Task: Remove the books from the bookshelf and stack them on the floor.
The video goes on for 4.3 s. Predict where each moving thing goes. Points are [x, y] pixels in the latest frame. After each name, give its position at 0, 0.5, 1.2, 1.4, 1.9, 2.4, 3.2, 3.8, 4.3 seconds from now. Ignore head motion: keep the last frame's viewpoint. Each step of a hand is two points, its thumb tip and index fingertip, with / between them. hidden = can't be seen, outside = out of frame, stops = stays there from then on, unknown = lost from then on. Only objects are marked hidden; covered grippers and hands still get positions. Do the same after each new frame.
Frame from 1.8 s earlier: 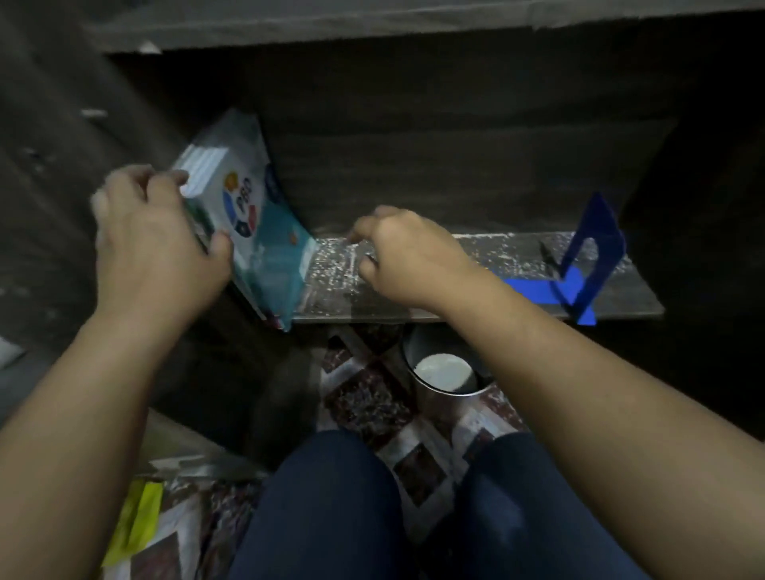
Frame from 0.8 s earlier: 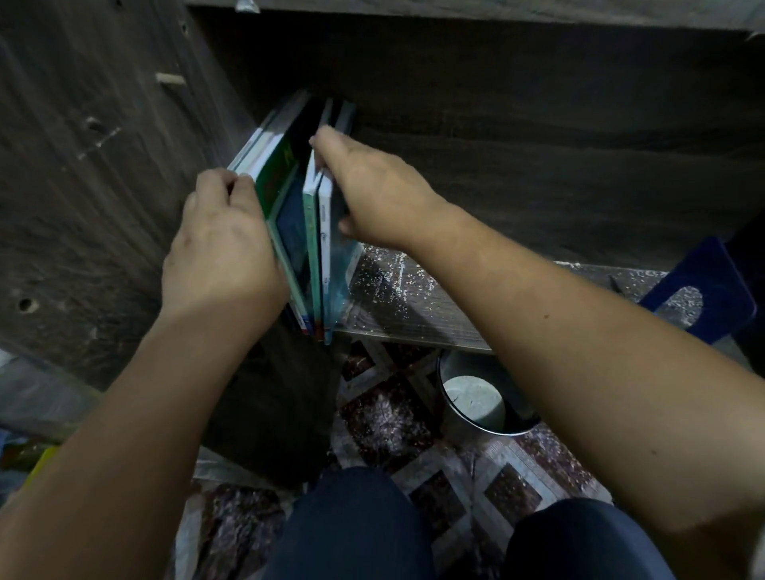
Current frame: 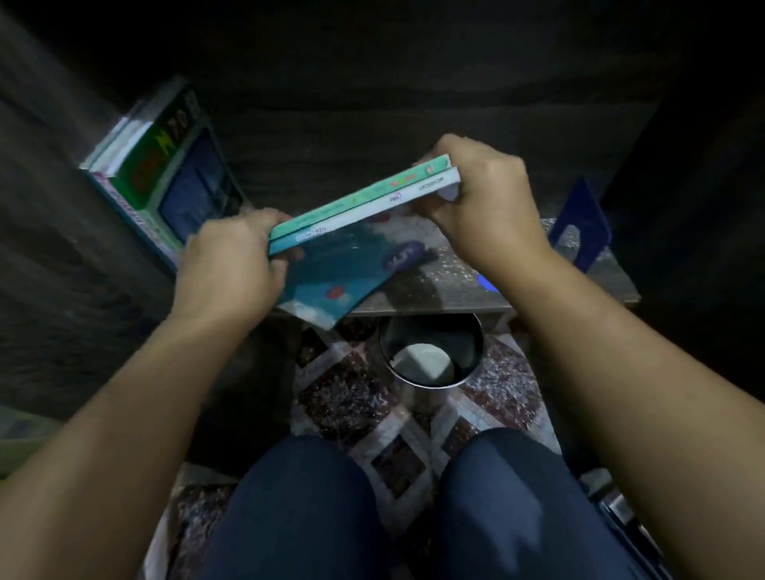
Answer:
pair of books, mint green and white-teal: [359, 233] [665, 373] outside outside outside outside stops
bunch of three books, teal, pink and green: [170, 179] [170, 179] hidden hidden hidden hidden [178, 192] [161, 201] [157, 208]
left hand: [293, 249]/[293, 213] [569, 316]/[567, 306] outside outside [701, 564]/[722, 545] [644, 426]/[641, 391] [158, 228]/[111, 173] [123, 232]/[76, 150] [125, 231]/[78, 145]
right hand: [410, 194]/[425, 180] [611, 365]/[594, 335] outside outside outside [697, 473]/[708, 443] [277, 245]/[268, 219] [201, 195]/[125, 130] [181, 184]/[111, 120]

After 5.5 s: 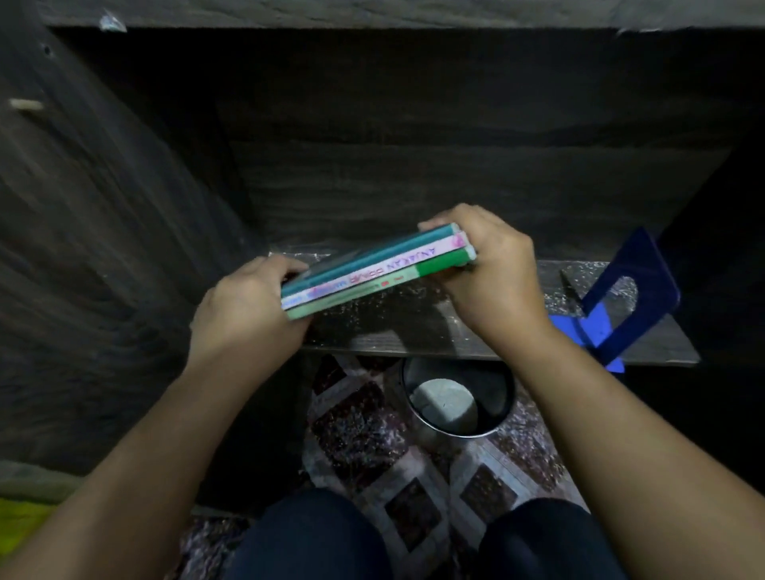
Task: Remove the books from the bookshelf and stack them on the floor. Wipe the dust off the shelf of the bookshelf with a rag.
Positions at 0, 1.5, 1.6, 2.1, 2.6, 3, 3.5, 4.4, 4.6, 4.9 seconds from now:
bunch of three books, teal, pink and green: [377, 269] outside outside outside outside stops
blue metal bookend: [619, 305] [619, 305] [619, 305] [619, 305] [619, 305] [599, 310] [651, 349] [548, 426] stops
left hand: [316, 306]/[309, 260] outside outside outside [664, 462]/[648, 417] [495, 374]/[481, 342] [484, 377]/[475, 349] [477, 362]/[482, 351] [473, 354]/[478, 353] [477, 352]/[474, 355]
right hand: [421, 263]/[424, 237] outside outside outside [747, 486]/[743, 452] [620, 299]/[621, 301] [671, 336]/[671, 348] [562, 435]/[561, 437] [552, 442]/[556, 437] [556, 456]/[558, 464]

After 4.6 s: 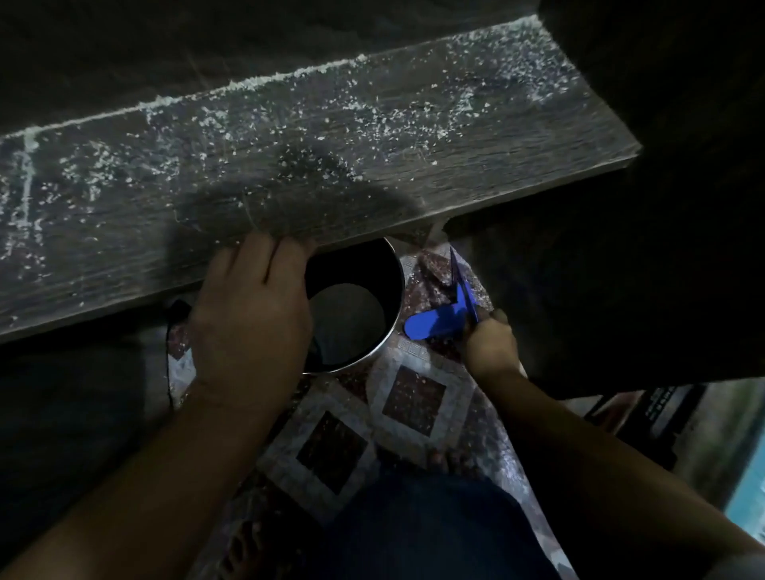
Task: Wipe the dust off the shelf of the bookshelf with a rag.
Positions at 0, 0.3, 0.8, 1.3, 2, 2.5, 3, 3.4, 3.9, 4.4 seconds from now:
blue metal bookend: [457, 305] [460, 310] [464, 342] stops
light blue rag: hidden hidden hidden hidden hidden hidden [386, 40] [362, 40] [408, 55] [483, 82]
small wood-patterned waste bin: [351, 311] [351, 311] [351, 311] [351, 311] [351, 311] [351, 311] [351, 311] [317, 315] [332, 375] [357, 390]
left hand: [280, 255]/[288, 252] [285, 250]/[287, 257] [297, 291]/[296, 268] unknown
right hand: [466, 324]/[471, 315] [474, 337]/[479, 343] [460, 302]/[473, 293] unknown

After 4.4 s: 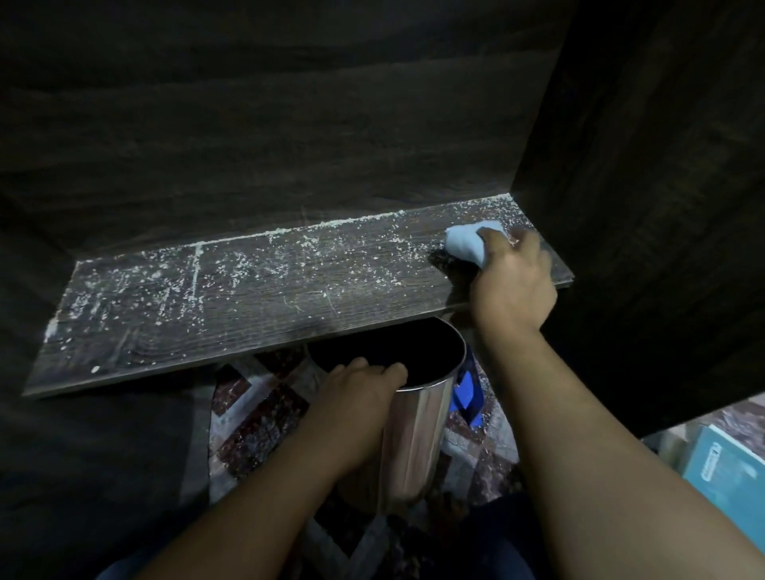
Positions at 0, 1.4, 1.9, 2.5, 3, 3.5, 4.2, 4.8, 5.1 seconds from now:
light blue rag: [473, 242] [435, 265] [486, 247] [406, 250] [404, 296] [415, 242] [423, 224] [409, 298] [389, 235]
small wood-patterned waste bin: [400, 407] [362, 438] [370, 421] [331, 461] [327, 509] [323, 444] [327, 435] [318, 475] [314, 445]
left hand: [377, 395]/[400, 379] [381, 395]/[397, 388] [373, 408]/[392, 398] [366, 405]/[386, 399] [352, 413]/[372, 410] [358, 402]/[381, 394] [363, 401]/[382, 395] [363, 410]/[394, 396] [372, 394]/[401, 387]
right hand: [497, 264]/[491, 230] [424, 283]/[428, 251] [474, 260]/[482, 231] [413, 283]/[394, 244] [429, 304]/[399, 289] [420, 269]/[404, 238] [439, 245]/[420, 215] [436, 320]/[404, 293] [418, 256]/[391, 213]

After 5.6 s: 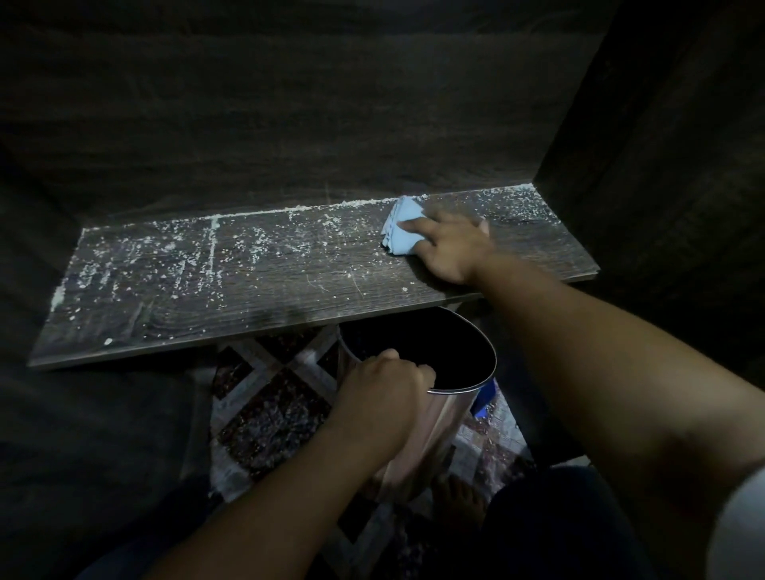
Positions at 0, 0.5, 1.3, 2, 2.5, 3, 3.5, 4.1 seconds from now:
light blue rag: [405, 226] [432, 277] [406, 206] [541, 208] [429, 250] [456, 233] [435, 290] [400, 220]
small wood-patterned waste bin: [421, 398] [417, 409] [415, 391] [441, 393] [443, 394] [439, 399] [429, 409] [415, 398]
left hand: [396, 380]/[420, 378] [393, 386]/[410, 384] [395, 380]/[411, 370] [418, 378]/[436, 371] [429, 380]/[441, 371] [422, 390]/[431, 380] [411, 402]/[426, 393] [397, 388]/[416, 377]
right hand: [414, 238]/[403, 217] [457, 281]/[427, 255] [425, 221]/[401, 197] [556, 227]/[549, 193] [449, 263]/[432, 225] [467, 251]/[451, 216] [459, 298]/[425, 276] [420, 234]/[397, 209]

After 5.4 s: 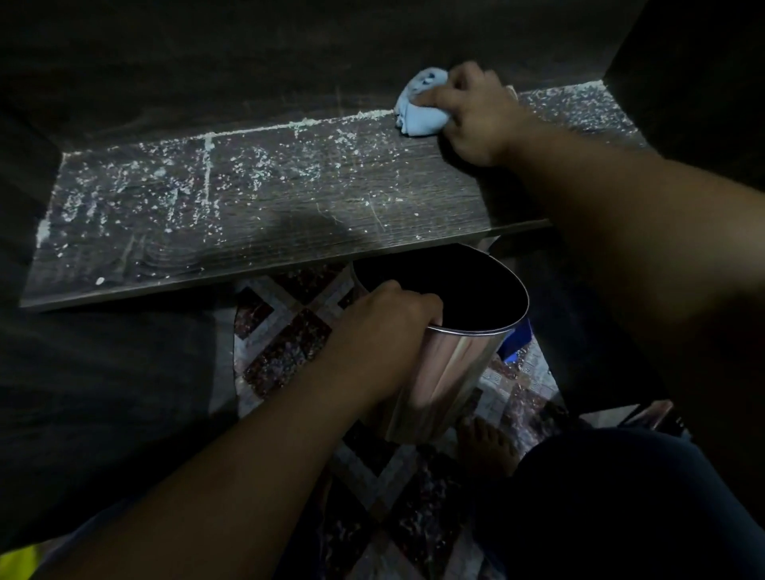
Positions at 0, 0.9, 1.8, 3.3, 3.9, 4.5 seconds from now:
light blue rag: [423, 103] [577, 108] [594, 71] [470, 181] [517, 150] [481, 224]
small wood-patterned waste bin: [440, 341] [482, 339] [490, 328] [468, 342] [471, 339] [469, 351]
left hand: [416, 328]/[438, 316] [465, 327]/[480, 320] [466, 319]/[482, 308] [447, 327]/[459, 321] [445, 324]/[462, 318] [434, 335]/[448, 332]
right hand: [447, 123]/[419, 92] [602, 132]/[585, 88] [605, 98]/[607, 51] [501, 211]/[468, 172] [529, 181]/[510, 138] [514, 243]/[472, 218]

